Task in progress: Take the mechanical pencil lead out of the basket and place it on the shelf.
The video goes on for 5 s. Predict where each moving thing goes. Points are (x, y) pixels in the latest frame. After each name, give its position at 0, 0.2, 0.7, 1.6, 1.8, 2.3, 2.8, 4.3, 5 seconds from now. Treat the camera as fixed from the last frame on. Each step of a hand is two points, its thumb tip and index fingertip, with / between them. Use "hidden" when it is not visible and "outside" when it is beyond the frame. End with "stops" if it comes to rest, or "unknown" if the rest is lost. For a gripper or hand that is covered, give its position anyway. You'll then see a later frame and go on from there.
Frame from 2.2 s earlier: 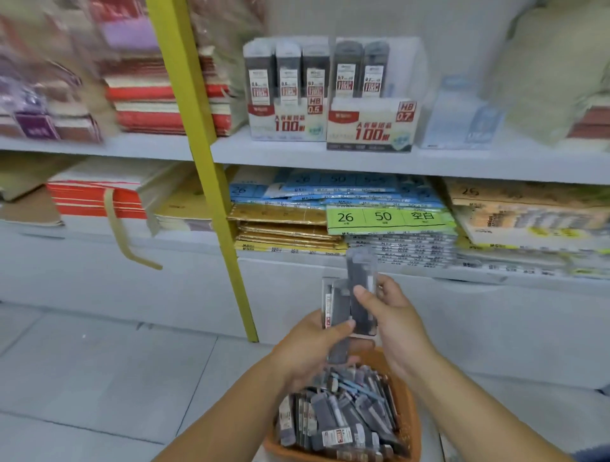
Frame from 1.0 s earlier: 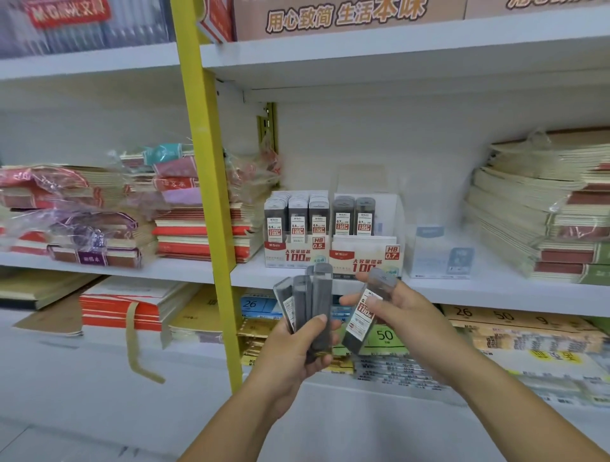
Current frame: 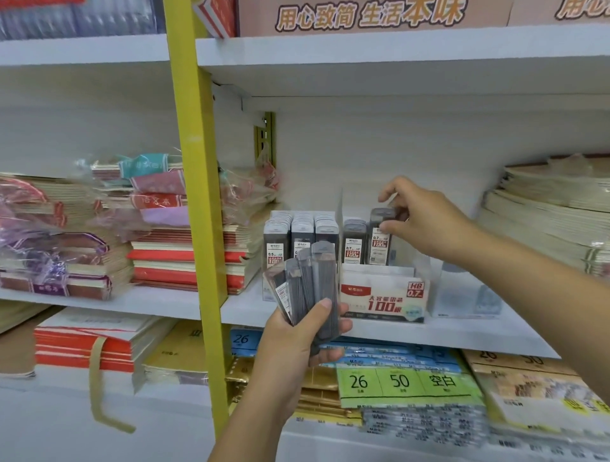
grey-capped pencil lead case: (325, 289) (329, 290) (370, 309) (415, 211) (401, 238) (401, 246) hidden hidden hidden
grey-capped pencil lead case: hidden hidden hidden (328, 287) (330, 286) (335, 290) (364, 296) (402, 246) (407, 244)
grey-capped pencil lead case: hidden hidden hidden hidden hidden (314, 282) (333, 296) (329, 302) (371, 321)
grey-capped pencil lead case: (284, 294) (286, 298) (314, 310) (292, 284) (292, 284) (298, 285) (313, 296) (304, 293) (317, 317)
left hand: (326, 298)/(325, 288) (330, 300)/(330, 291) (369, 321)/(363, 308) (340, 292)/(335, 286) (340, 292)/(337, 287) (346, 295)/(342, 290) (353, 299)/(362, 293) (331, 295)/(338, 291) (373, 349)/(361, 330)
right hand: (377, 225)/(378, 205) (375, 229)/(374, 220) (372, 270)/(380, 259) (422, 196)/(424, 181) (402, 218)/(401, 210) (399, 214)/(393, 206) (377, 254)/(372, 248) (402, 214)/(397, 206) (395, 302)/(384, 278)

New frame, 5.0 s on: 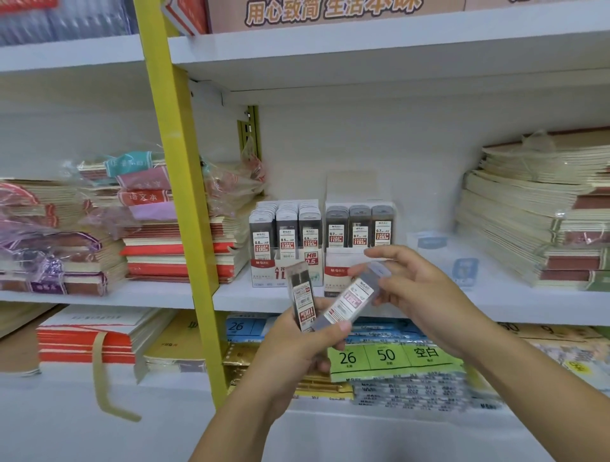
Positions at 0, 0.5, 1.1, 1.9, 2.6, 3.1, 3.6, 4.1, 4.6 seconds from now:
grey-capped pencil lead case: (352, 298) (375, 249) (382, 222) (377, 229) (377, 229) hidden hidden hidden hidden
grey-capped pencil lead case: (303, 298) (306, 290) (309, 273) (325, 295) (369, 195) (380, 226) stops
left hand: (353, 323)/(343, 307) (331, 303)/(324, 294) (311, 286)/(316, 276) (315, 305)/(306, 287) (338, 286)/(324, 243) (337, 292)/(324, 246) (313, 460)/(315, 422) outside outside
right hand: (374, 279)/(362, 258) (398, 229)/(404, 210) (380, 207)/(379, 197) (354, 291)/(354, 286) (370, 190)/(374, 162) (360, 217)/(358, 210) (369, 413)/(359, 400) outside outside

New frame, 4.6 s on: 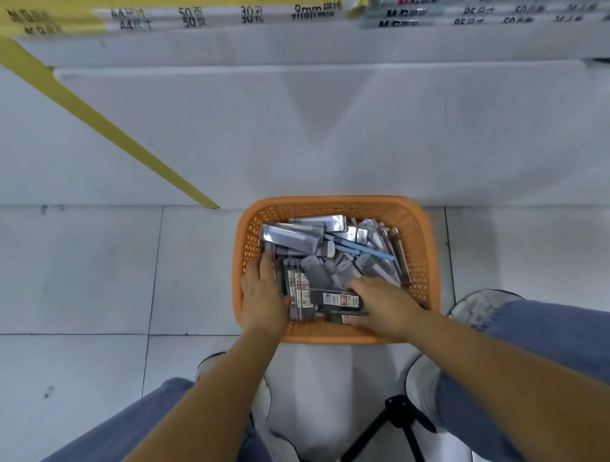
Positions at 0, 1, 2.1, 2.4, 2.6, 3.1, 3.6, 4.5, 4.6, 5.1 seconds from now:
white-capped pencil lead case: (337, 300) (398, 130) hidden hidden hidden hidden hidden hidden hidden hidden
left hand: (289, 294)/(265, 250) (477, 198)/(463, 125) unknown
right hand: (347, 320)/(346, 290) (422, 74)/(361, 67) unknown

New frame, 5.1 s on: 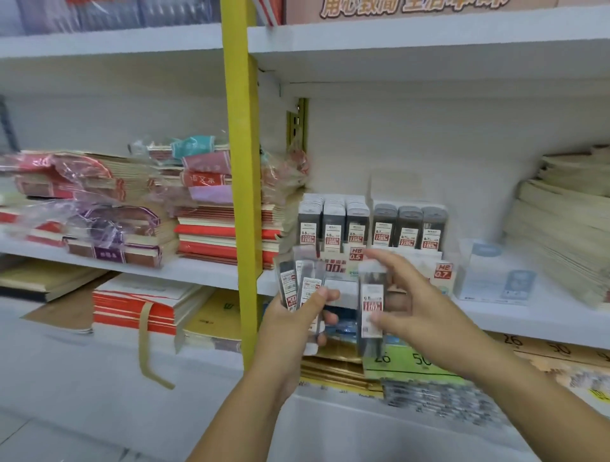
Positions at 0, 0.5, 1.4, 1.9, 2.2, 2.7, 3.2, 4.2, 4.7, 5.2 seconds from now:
white-capped pencil lead case: (372, 307) (330, 228) (352, 232) (355, 229) (355, 229) hidden hidden hidden hidden hidden
white-capped pencil lead case: (311, 303) (276, 293) (292, 294) (358, 314) (362, 315) (354, 226) (331, 221) (354, 229) hidden hidden
white-capped pencil lead case: (304, 262) (268, 257) (280, 265) (328, 303) (309, 300) (290, 278) (289, 276) (339, 315) (332, 226) (332, 229)
grey-capped pencil lead case: (289, 286) (249, 275) (261, 276) (303, 303) (286, 295) (264, 272) (261, 272) (280, 291) (266, 280) (263, 282)
left hand: (326, 285)/(325, 281) (280, 276)/(278, 264) (299, 282)/(297, 269) (343, 328)/(340, 310) (326, 309)/(318, 295) (299, 275)/(299, 265) (289, 277)/(290, 267) (311, 297)/(310, 293) (277, 278)/(285, 277) (268, 271)/(280, 269)
right hand: (364, 315)/(358, 250) (328, 217)/(318, 188) (337, 216)/(332, 194) (373, 295)/(371, 272) (386, 311)/(384, 305) (349, 229)/(352, 176) (329, 214)/(325, 188) (355, 318)/(354, 312) (326, 225)/(342, 182) (306, 219)/(310, 204)

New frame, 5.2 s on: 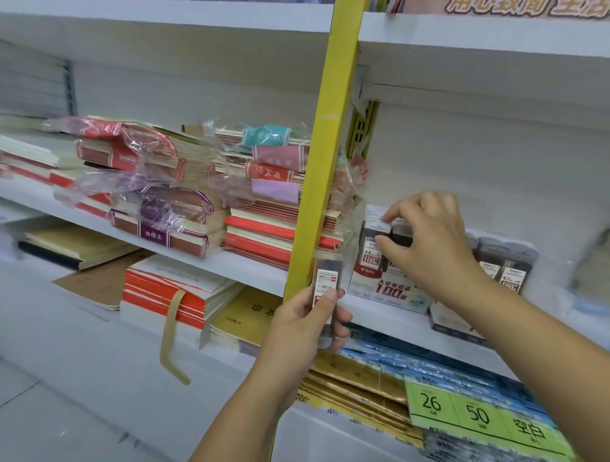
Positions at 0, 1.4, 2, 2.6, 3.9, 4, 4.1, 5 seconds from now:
white-capped pencil lead case: (398, 250) (429, 253) stops
grey-capped pencil lead case: (325, 297) (429, 330) (468, 265) (473, 263) stops
left hand: (330, 286)/(341, 286) (404, 301)/(407, 289) (429, 327)/(421, 271) outside/(402, 447) outside outside outside outside
right hand: (376, 234)/(383, 219) (422, 329)/(435, 259) (464, 258)/(470, 242) (476, 435)/(469, 429) outside outside outside outside

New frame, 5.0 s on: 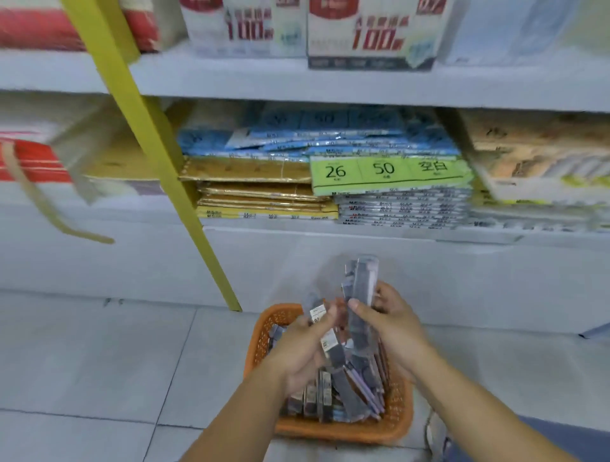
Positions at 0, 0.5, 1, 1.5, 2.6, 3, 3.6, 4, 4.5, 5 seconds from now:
grey-capped pencil lead case: (363, 303) (373, 193) (399, 119) outside outside outside outside hidden hidden hidden
grey-capped pencil lead case: hidden (338, 221) (336, 159) (291, 83) (314, 61) (331, 53) outside outside outside outside
grey-capped pencil lead case: hidden hidden hidden hidden outside (271, 3) (266, 39) (275, 46) (347, 74) (370, 84)
bunch of grey-capped pencil lead cases: (326, 333) (309, 239) (306, 180) (263, 115) (256, 94) (252, 105) (248, 106) (252, 110) (285, 140) (304, 140)
left hand: (340, 307)/(350, 308) (353, 222)/(351, 213) (346, 149)/(343, 140) (298, 66)/(305, 66) (311, 33)/(318, 51) (338, 56)/(320, 67) (282, 60)/(299, 61) (283, 61)/(301, 82) (337, 85)/(344, 86) (355, 127)/(343, 93)
right hand: (349, 302)/(354, 288) (354, 212)/(364, 163) (373, 143)/(387, 73) outside outside (360, 10)/outside outside outside (366, 21)/outside (387, 50)/(387, 9)

